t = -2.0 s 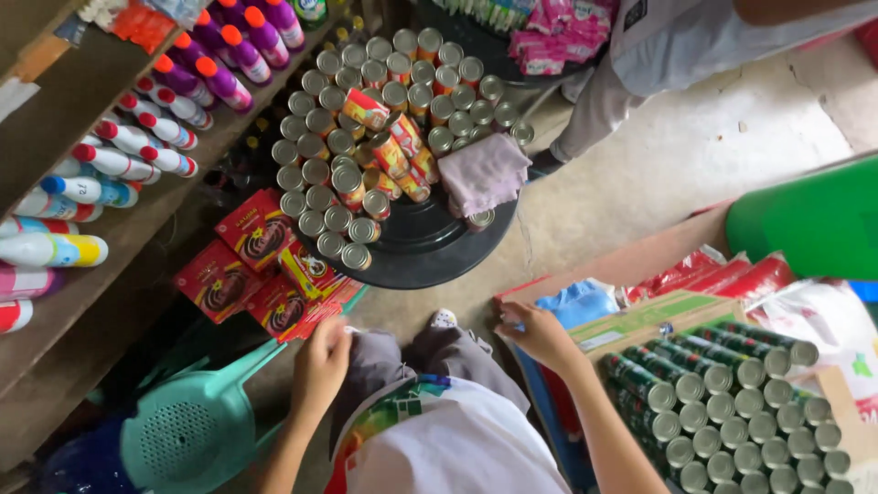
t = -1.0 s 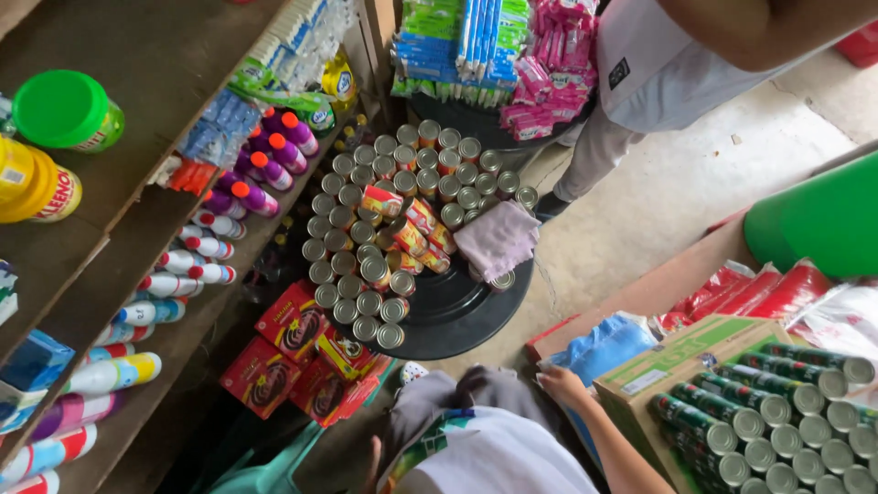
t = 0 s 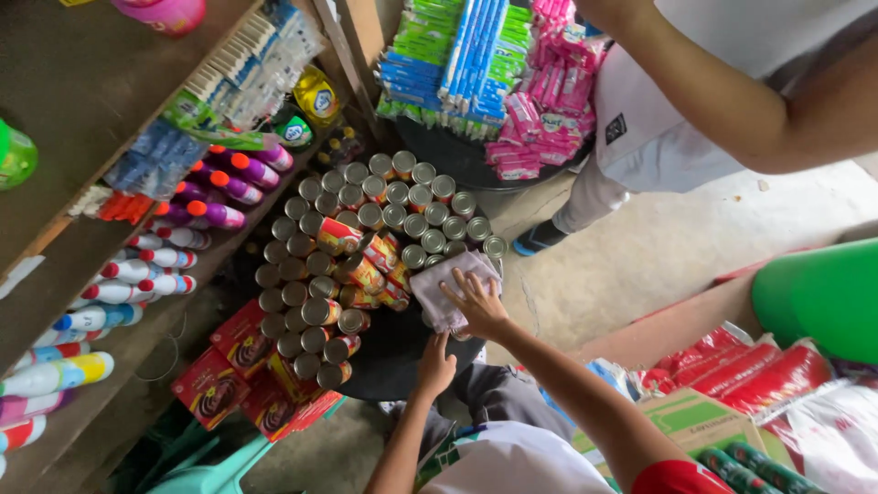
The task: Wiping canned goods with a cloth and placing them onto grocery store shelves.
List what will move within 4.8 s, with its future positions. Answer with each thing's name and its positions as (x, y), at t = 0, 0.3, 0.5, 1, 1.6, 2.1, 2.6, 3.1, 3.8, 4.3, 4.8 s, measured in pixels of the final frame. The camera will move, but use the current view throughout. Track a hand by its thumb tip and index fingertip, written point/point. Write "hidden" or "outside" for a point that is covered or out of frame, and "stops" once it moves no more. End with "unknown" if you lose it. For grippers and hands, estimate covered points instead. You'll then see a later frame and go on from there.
pale lilac cloth: (453, 288) (449, 281) (442, 275) (521, 314) (428, 372) (415, 400) (361, 454) (343, 470) (371, 412) (381, 390) (404, 390)
pink-labelled can: (461, 335) (461, 335) (450, 321) (429, 347) (422, 367) (409, 343) (395, 317) (384, 333) hidden hidden (398, 338)
left hand: (451, 357)/(444, 327) (469, 354)/(440, 326) (475, 335)/(447, 321) (438, 353)/(427, 342) (406, 361)/(407, 335) (401, 357)/(422, 327) (365, 352)/(393, 331) (355, 369)/(379, 349) (375, 353)/(387, 326) (378, 340)/(381, 313) (391, 349)/(385, 318)
right hand: (464, 340)/(439, 285) (455, 299)/(435, 277) (457, 295)/(440, 272) (532, 312)/(520, 304) (423, 393)/(416, 348) (438, 405)/(411, 372) (397, 421)/(383, 400) (387, 449)/(363, 421) (394, 400)/(382, 366) (409, 381)/(393, 339) (422, 377)/(414, 344)

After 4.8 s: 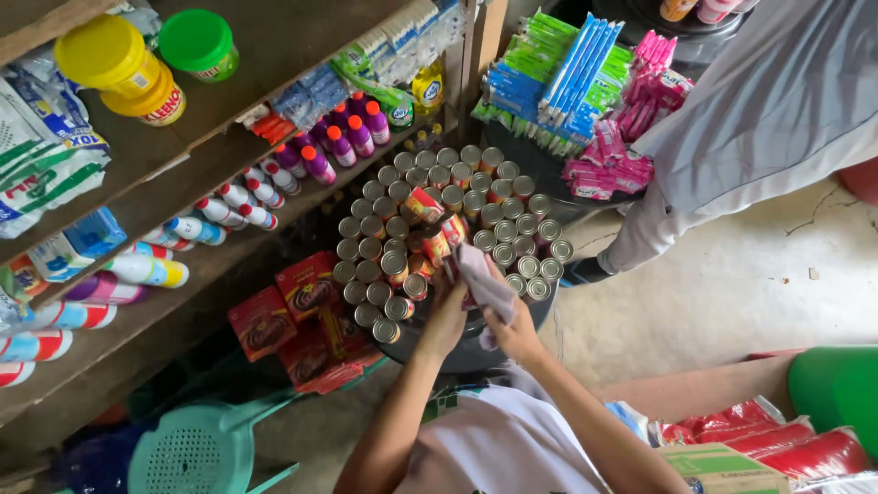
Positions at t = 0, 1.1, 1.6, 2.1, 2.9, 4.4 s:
pale lilac cloth: (486, 285) (499, 239) (494, 251) (498, 229) (485, 229) (461, 303)
pink-labelled can: (460, 281) (469, 272) (466, 275) (467, 250) (467, 253) (424, 265)
left hand: (462, 275)/(457, 254) (447, 251)/(470, 242) (456, 260)/(464, 246) (474, 267)/(468, 241) (481, 280)/(473, 247) (442, 280)/(423, 257)
right hand: (488, 300)/(486, 270) (490, 261)/(484, 259) (486, 275)/(479, 272) (496, 246)/(485, 243) (491, 248)/(483, 238) (481, 273)/(459, 280)

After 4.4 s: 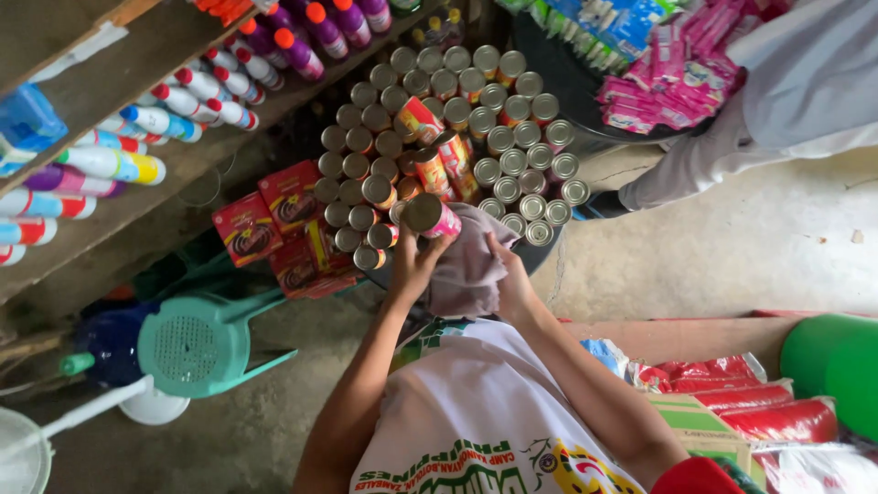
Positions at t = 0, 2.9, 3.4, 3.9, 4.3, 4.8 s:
pale lilac cloth: (466, 261) hidden hidden hidden (487, 212) (523, 205)

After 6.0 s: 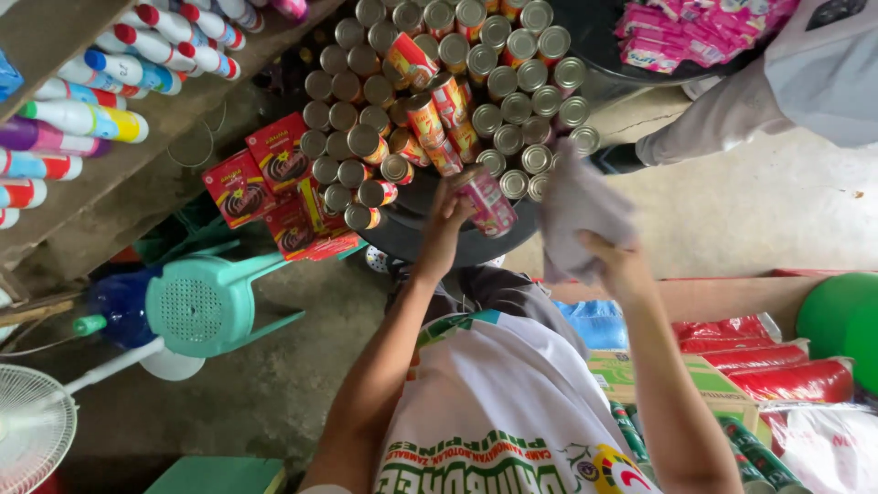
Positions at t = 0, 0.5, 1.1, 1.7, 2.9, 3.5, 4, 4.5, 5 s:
pale lilac cloth: (582, 213) (486, 238) (556, 193) (478, 258) (495, 222) (503, 190) (492, 209) (519, 204) (495, 218)
pink-labelled can: (484, 200) (496, 214) (513, 233) (469, 190) (460, 246) (473, 226) (462, 224) (484, 206) (459, 201)
left hand: (471, 201)/(472, 174) (446, 197)/(486, 169) (490, 194)/(499, 179) (446, 173)/(482, 150) (457, 202)/(488, 179) (492, 228)/(469, 169) (486, 211)/(465, 155) (478, 202)/(490, 178) (440, 182)/(483, 175)
right hand: (575, 238)/(576, 206) (484, 265)/(488, 213) (523, 228)/(528, 178) (471, 285)/(459, 228) (478, 247)/(489, 194) (517, 224)/(504, 170) (504, 231)/(504, 205) (538, 176)/(511, 172) (487, 245)/(484, 194)

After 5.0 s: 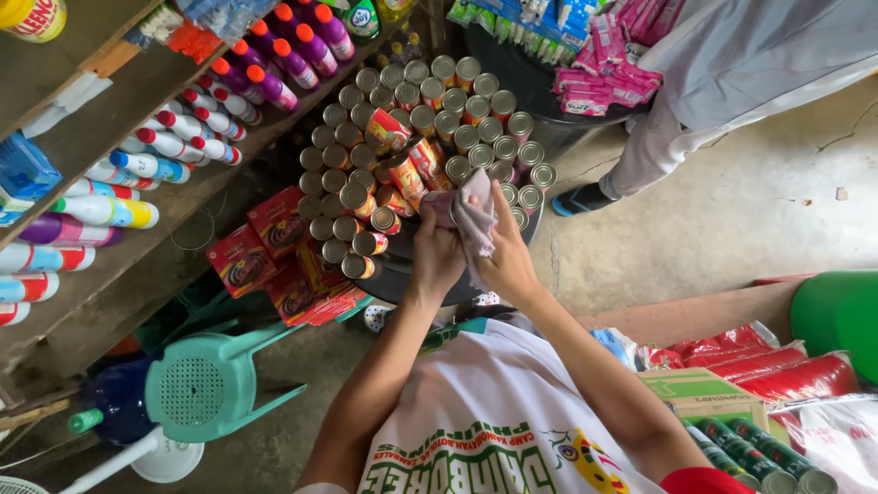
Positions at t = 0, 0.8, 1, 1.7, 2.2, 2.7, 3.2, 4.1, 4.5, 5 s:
pale lilac cloth: (475, 220) (475, 216) (461, 236) (502, 218) (495, 213) (494, 279) (486, 200) (459, 233) (446, 247) (446, 247)
pink-labelled can: (442, 209) (450, 221) (437, 212) (451, 218) (475, 240) (463, 255) (448, 250) (463, 241) (316, 227) (114, 252)
left hand: (426, 206)/(463, 196) (432, 212)/(449, 207) (423, 212)/(439, 204) (430, 217)/(445, 198) (485, 261)/(468, 217) (469, 275)/(452, 239) (456, 264)/(431, 236) (230, 380)/(246, 302) (314, 406)/(307, 408) (287, 408)/(286, 406)
right hand: (474, 255)/(465, 207) (472, 260)/(463, 215) (467, 275)/(462, 243) (511, 224)/(503, 210) (512, 206)/(480, 221) (471, 246)/(465, 243) (476, 227)/(476, 189) (469, 243)/(452, 219) (334, 240)/(307, 207) (117, 265)/(103, 231)

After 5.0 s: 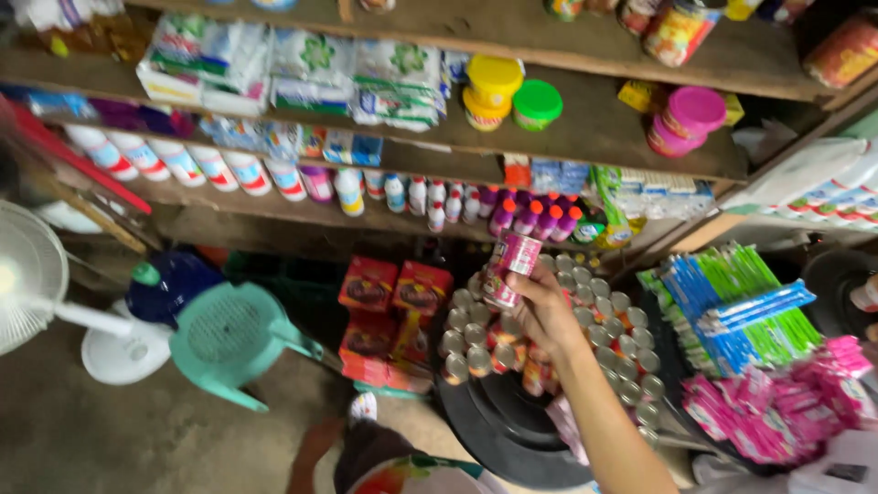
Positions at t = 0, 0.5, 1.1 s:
pink-labelled can: (510, 269) (368, 125) outside
left hand: (349, 424)/(347, 421) (277, 148)/(277, 142) outside
right hand: (514, 278)/(509, 254) (361, 143)/(376, 107) outside

